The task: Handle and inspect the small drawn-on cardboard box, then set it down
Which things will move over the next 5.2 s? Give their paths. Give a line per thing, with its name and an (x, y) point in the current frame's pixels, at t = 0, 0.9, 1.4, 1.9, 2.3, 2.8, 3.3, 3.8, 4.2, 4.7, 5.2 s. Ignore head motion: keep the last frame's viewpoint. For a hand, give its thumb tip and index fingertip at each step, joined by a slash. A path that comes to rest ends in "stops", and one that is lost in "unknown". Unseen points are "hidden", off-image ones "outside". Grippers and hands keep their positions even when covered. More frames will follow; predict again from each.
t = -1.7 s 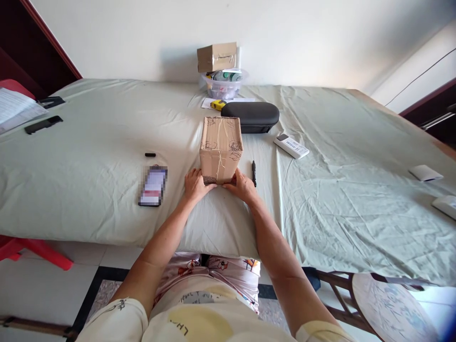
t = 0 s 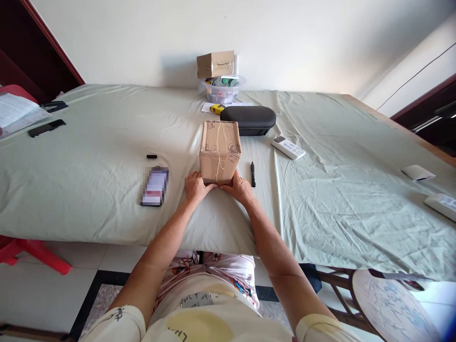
small cardboard box with marker drawings: (220, 151) (231, 151) (216, 151) (218, 163) (218, 164) (218, 164) (215, 160) (217, 160) (217, 159) (216, 157) (218, 155)
left hand: (216, 184)/(205, 177) (212, 176)/(201, 161) (199, 171)/(189, 156) (194, 169)/(187, 161) (200, 170)/(194, 160) (211, 172)/(199, 165) (209, 176)/(213, 166) (216, 183)/(215, 169) (210, 179)/(214, 170) (202, 171)/(200, 158) (202, 180)/(200, 168)
right hand: (222, 186)/(228, 170) (216, 184)/(220, 181) (243, 167)/(243, 162) (245, 170)/(245, 161) (242, 170)/(239, 164) (225, 171)/(237, 165) (215, 183)/(215, 177) (222, 178)/(218, 175) (244, 168)/(241, 164) (237, 169)/(239, 172) (232, 179)/(233, 179)

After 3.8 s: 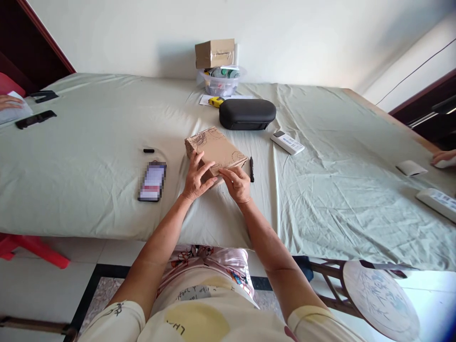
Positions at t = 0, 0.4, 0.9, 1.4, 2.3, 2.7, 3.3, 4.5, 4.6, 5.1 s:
left hand: (215, 177)/(214, 163) (208, 174)/(213, 164) (201, 166)/(199, 152) (200, 175)/(198, 163) (206, 175)/(194, 160) (202, 175)/(194, 161) (198, 176)/(196, 165) (218, 182)/(210, 163) (217, 178)/(211, 164) (204, 175)/(208, 168)
right hand: (221, 172)/(217, 170) (244, 162)/(240, 159) (236, 163)/(238, 166) (231, 174)/(232, 174) (228, 175)/(230, 168) (231, 178)/(231, 173) (228, 168)/(232, 171) (218, 174)/(218, 169) (219, 173)/(218, 169) (236, 162)/(233, 162)

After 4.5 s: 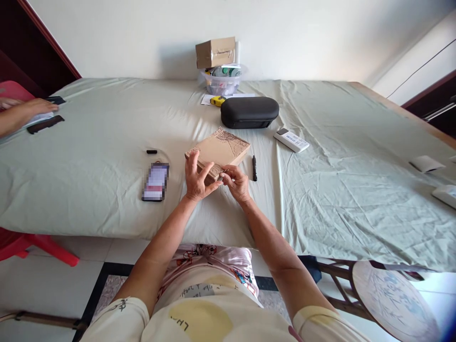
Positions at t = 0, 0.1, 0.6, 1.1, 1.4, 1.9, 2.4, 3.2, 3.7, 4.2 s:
left hand: (221, 181)/(212, 163) (219, 178)/(213, 164) (206, 174)/(210, 168) (197, 167)/(202, 162) (191, 162)/(186, 152) (192, 161)/(189, 155) (192, 162)/(173, 149) (195, 163)/(175, 151) (195, 164)/(182, 157) (201, 164)/(177, 153)
right hand: (220, 174)/(220, 168) (221, 173)/(220, 168) (238, 162)/(235, 161) (251, 157)/(248, 164) (241, 162)/(242, 164) (235, 173)/(240, 172) (227, 181)/(231, 179) (226, 178)/(233, 179) (226, 177)/(237, 179) (227, 182)/(235, 183)

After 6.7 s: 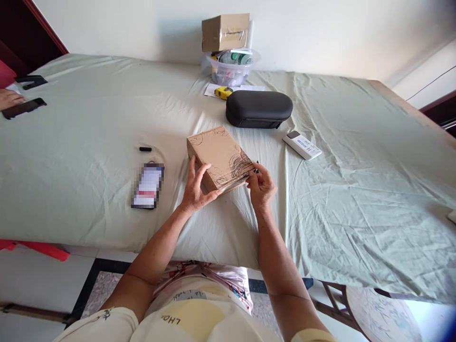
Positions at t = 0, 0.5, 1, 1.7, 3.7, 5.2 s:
left hand: (222, 191)/(210, 165) (204, 178)/(204, 166) (210, 178)/(196, 157) stops
right hand: (251, 171)/(250, 165) (242, 172)/(245, 175) (232, 186)/(238, 187) (232, 186)/(235, 187) unknown

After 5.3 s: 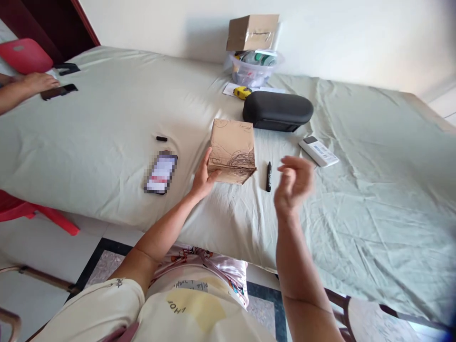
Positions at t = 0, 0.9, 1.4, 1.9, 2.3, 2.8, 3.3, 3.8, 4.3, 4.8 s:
left hand: (221, 170)/(210, 147) (219, 168)/(208, 147) (220, 169)/(204, 147) (227, 181)/(209, 155) (225, 178)/(208, 154) (225, 174)/(208, 153) (219, 169)/(208, 150) (211, 166)/(210, 153) (233, 181)/(230, 168) (236, 185)/(243, 178)
right hand: (281, 168)/(275, 162) (239, 183)/(243, 178) (237, 183)/(245, 178) (229, 184)/(247, 177) (237, 182)/(247, 179) (240, 182)/(246, 178) (265, 173)/(266, 166) (241, 180)/(238, 174) (240, 179)/(233, 169) (254, 170)/(254, 159)

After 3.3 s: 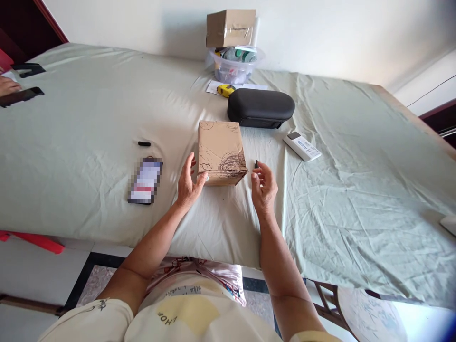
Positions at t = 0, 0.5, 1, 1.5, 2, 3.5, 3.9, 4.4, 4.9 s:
small cardboard box with marker drawings: (221, 153) (220, 156) (218, 154) (220, 156) (221, 157) (230, 152) (234, 154) (232, 156) (235, 153)
left hand: (205, 173)/(192, 153) (196, 170)/(195, 156) (220, 184)/(216, 170) (223, 188)/(230, 180) (217, 188)/(221, 180) (205, 181)/(201, 159) (206, 183)/(202, 159) (208, 175)/(202, 160) (208, 176)/(203, 155)
right hand: (252, 173)/(252, 165) (228, 182)/(224, 177) (227, 181)/(219, 172) (240, 171)/(240, 159) (230, 176)/(227, 168) (232, 175)/(247, 156) (236, 172)/(250, 163) (235, 176)/(249, 165) (239, 174)/(251, 161)

